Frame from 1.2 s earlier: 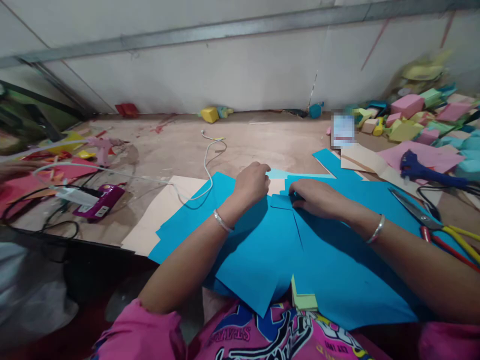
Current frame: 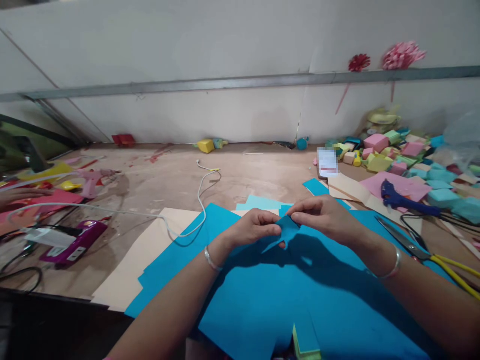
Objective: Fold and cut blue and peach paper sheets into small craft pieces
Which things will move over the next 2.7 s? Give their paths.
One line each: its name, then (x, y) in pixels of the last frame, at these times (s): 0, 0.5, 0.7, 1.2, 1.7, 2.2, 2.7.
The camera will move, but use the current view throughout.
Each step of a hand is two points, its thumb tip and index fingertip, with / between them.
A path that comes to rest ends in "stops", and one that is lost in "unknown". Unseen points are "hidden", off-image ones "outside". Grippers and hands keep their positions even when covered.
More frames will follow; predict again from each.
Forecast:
small folded blue paper: (283, 229) (285, 231) (286, 231) (286, 219) stops
left hand: (285, 231)/(288, 239) (287, 232)/(289, 239) (291, 232)/(289, 241) (286, 223)/(290, 229) (284, 222)/(291, 224) (284, 224)/(289, 230) (285, 225)/(287, 233)

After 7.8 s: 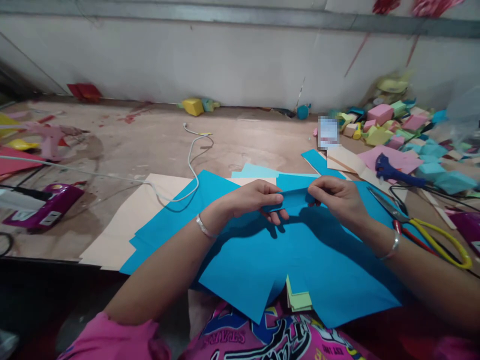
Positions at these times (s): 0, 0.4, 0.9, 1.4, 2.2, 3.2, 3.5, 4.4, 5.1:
small folded blue paper: (293, 200) (289, 195) (290, 190) (292, 185) (288, 192) (289, 205) (288, 212) (290, 205) (289, 201)
left hand: (292, 201)/(285, 209) (284, 200)/(279, 202) (284, 209)/(282, 178) (284, 180)/(273, 193) (274, 173)/(265, 187) (277, 202)/(272, 207) (273, 217)/(274, 215) (281, 229)/(280, 214) (277, 213)/(276, 216)
right hand: (307, 188)/(311, 197) (304, 189)/(306, 193) (303, 187)/(299, 188) (308, 187)/(305, 179) (315, 198)/(309, 204) (310, 203)/(307, 209) unknown

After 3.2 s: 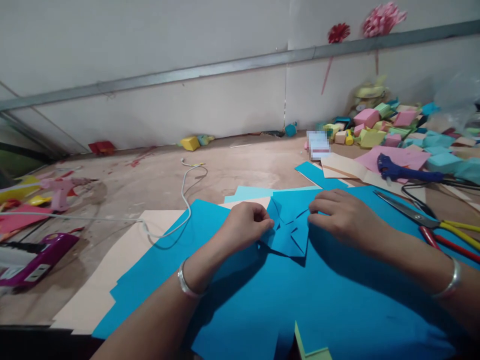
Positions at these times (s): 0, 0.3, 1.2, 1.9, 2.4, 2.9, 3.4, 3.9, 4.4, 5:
left hand: (273, 225)/(269, 231) (273, 243)/(274, 241) (284, 258)/(281, 238) (276, 238)/(276, 242) (272, 230)/(275, 237) (278, 234)/(274, 238) (275, 225)/(272, 232) (275, 225)/(270, 228) stops

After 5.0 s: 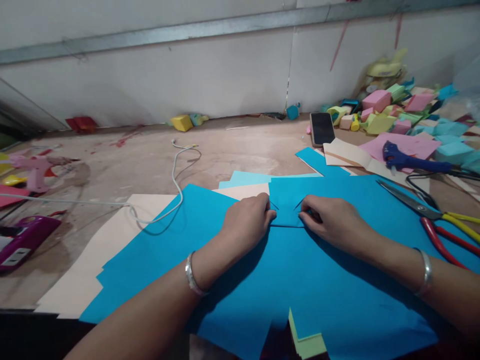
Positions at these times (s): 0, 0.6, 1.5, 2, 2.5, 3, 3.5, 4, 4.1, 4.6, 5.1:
small folded blue paper: (287, 212) (286, 211) (289, 209) (287, 219) (289, 220) (290, 220) (294, 184) (279, 200) (285, 208) (297, 208) (304, 213)
left hand: (272, 212)/(265, 214) (272, 212)/(265, 214) (276, 212)/(273, 198) (264, 210)/(273, 214) (266, 213)/(276, 224) (276, 221)/(274, 220) (292, 196)/(286, 204) (291, 207)/(297, 207) (299, 219)/(306, 221) (298, 224)/(300, 230) (289, 229)/(294, 240)
right hand: (303, 214)/(305, 217) (303, 212)/(307, 216) (300, 209)/(301, 201) (307, 208)/(310, 219) (311, 220)/(312, 227) (315, 221)/(314, 228) (317, 204)/(313, 201) (299, 210)/(296, 212) (300, 205)/(294, 203) (307, 205)/(307, 208) (312, 205)/(313, 205)

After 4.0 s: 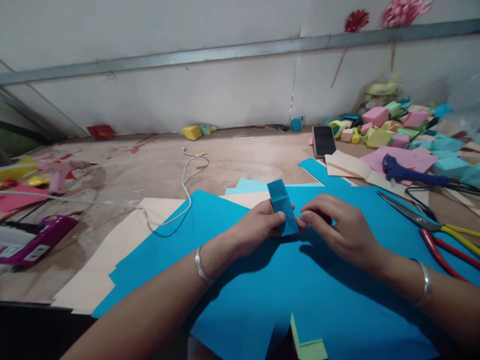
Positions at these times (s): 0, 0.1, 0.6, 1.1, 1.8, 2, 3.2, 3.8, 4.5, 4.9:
small folded blue paper: (282, 207) (288, 215) (299, 215) (306, 220) (306, 223) (308, 218) (300, 218) (302, 228) (300, 216) (300, 214)
left hand: (294, 214)/(299, 213) (301, 225)/(307, 228) (300, 230)/(301, 236) (291, 235)/(296, 246) (296, 235)/(298, 246) (299, 229)/(296, 243) (293, 221)/(291, 233) (293, 230)/(285, 240) (284, 219)/(281, 219) (282, 213)/(278, 219)
right hand: (301, 217)/(298, 219) (302, 212)/(296, 210) (308, 212)/(308, 214) (313, 212)/(313, 212) (318, 206)/(317, 214) (320, 199)/(320, 206) (310, 207)/(308, 211) (314, 219)/(309, 228) (324, 207)/(318, 218) (325, 206)/(317, 216)

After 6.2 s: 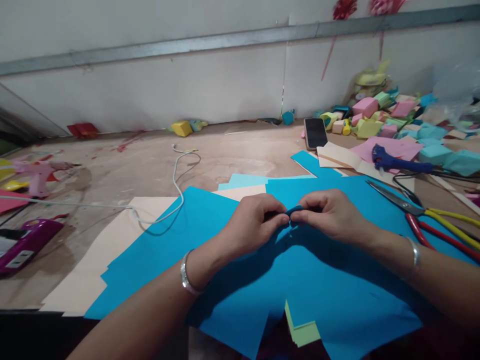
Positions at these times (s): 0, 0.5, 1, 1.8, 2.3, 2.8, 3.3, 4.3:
small folded blue paper: (290, 213) (285, 215) (285, 215) (288, 200) (289, 190) (292, 189) (295, 194) (294, 207)
left hand: (287, 217)/(287, 223) (290, 208)/(285, 215) (287, 201)/(285, 206) (289, 203)/(277, 218) (291, 201)/(284, 216) (294, 206)/(290, 214) (290, 215)/(283, 225) (286, 226)/(287, 244)
right hand: (290, 213)/(304, 223) (291, 203)/(304, 220) (283, 209)/(299, 228) (280, 222)/(304, 237) (281, 222)/(294, 236) (285, 220)/(301, 224) (291, 211)/(298, 214) (324, 171)/(318, 176)

